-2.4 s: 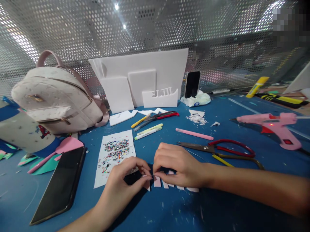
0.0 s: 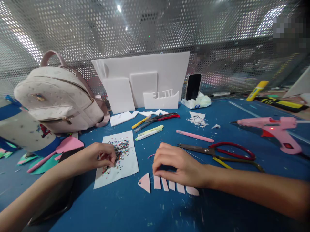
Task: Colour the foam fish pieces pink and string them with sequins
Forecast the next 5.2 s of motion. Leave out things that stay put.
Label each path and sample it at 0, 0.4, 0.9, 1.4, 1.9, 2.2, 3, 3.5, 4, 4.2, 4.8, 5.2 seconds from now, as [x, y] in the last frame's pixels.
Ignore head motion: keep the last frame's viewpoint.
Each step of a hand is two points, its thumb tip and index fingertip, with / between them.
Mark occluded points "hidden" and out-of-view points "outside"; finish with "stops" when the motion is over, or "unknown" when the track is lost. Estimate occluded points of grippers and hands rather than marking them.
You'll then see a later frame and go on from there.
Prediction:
left hand: [115, 163]/[113, 166] [130, 159]/[130, 163] [144, 175]/[149, 179] [143, 177]/[148, 179] [144, 176]/[149, 179] [146, 178]/[151, 183] [144, 175]/[148, 179] stops

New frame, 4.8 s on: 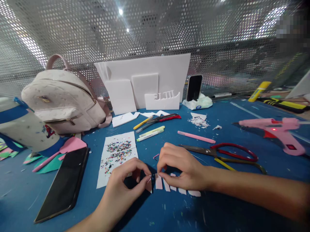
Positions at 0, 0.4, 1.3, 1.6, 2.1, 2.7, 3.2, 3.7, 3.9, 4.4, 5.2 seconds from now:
thin needle with thread: [155, 175] [155, 175] [155, 175] [156, 178] hidden hidden [154, 174] [154, 166] stops
left hand: [147, 176]/[151, 180] [148, 174]/[151, 178] [148, 176]/[152, 179] [152, 178]/[154, 183] [153, 179]/[153, 183] [148, 180]/[152, 188] [148, 181]/[153, 189] [121, 150]/[123, 150] [118, 156]/[118, 160] [117, 157]/[117, 161] [111, 144]/[114, 140]
right hand: [160, 172]/[161, 174] [160, 171]/[162, 174] [160, 171]/[161, 174] [159, 177]/[158, 176] [157, 181]/[159, 179] [159, 175]/[156, 175] [160, 175]/[157, 175] [158, 161]/[160, 164] [158, 161]/[159, 164] stops

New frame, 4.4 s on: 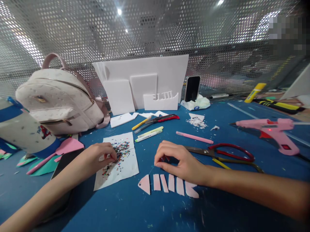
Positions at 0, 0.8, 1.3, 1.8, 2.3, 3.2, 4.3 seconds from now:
left hand: [115, 158]/[115, 163] [109, 145]/[112, 141] [113, 146]/[116, 147] [116, 146]/[117, 147] [115, 146]/[116, 148] [134, 163]/[137, 163] [141, 175]/[147, 176]

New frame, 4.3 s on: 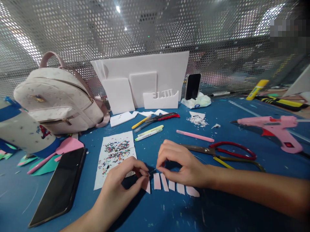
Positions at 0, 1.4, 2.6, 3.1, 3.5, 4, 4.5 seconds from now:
thin needle with thread: [153, 171] [153, 172] [152, 173] [152, 175] [153, 183] hidden hidden
left hand: [141, 175]/[147, 175] [143, 175]/[148, 165] [142, 175]/[147, 163] [143, 177]/[149, 166] [153, 183]/[152, 171] [154, 190]/[156, 194] [149, 188]/[155, 195]
right hand: [159, 168]/[162, 170] [159, 168]/[161, 172] [158, 171]/[159, 174] [158, 173]/[158, 175] [156, 184]/[155, 183] [158, 172]/[158, 173] [156, 169]/[153, 168]

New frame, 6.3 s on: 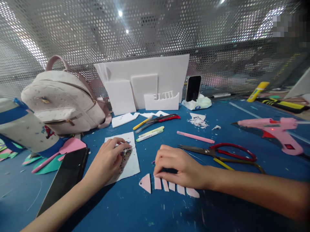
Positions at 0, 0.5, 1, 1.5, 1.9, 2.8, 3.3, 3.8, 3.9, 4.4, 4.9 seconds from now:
thin needle with thread: hidden hidden hidden hidden hidden hidden [154, 176] [155, 182] stops
left hand: [117, 153]/[131, 147] [121, 150]/[130, 147] [123, 149]/[128, 151] [122, 149]/[127, 151] [124, 149]/[127, 152] [125, 150]/[126, 152] [148, 178]/[150, 180] [149, 181]/[152, 179] [149, 181]/[152, 178] [150, 182]/[152, 175] [149, 182]/[152, 172]
right hand: [157, 175]/[157, 177] [157, 175]/[157, 177] [156, 176]/[158, 177] [157, 175]/[157, 176] [156, 175]/[157, 176] [156, 174]/[157, 176] [161, 172]/[162, 176] [160, 180]/[163, 181] stops

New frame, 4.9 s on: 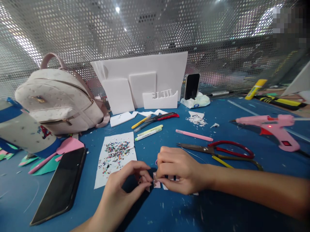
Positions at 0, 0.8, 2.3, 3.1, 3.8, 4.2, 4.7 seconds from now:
left hand: [148, 181]/[151, 171] [147, 181]/[150, 170] [150, 191]/[162, 197] [147, 180]/[158, 185] [118, 153]/[132, 150] [118, 154]/[132, 149] [116, 155]/[132, 148]
right hand: [159, 178]/[162, 180] [158, 178]/[161, 180] [161, 159]/[161, 162] [156, 179]/[156, 178] [155, 174]/[156, 175] stops

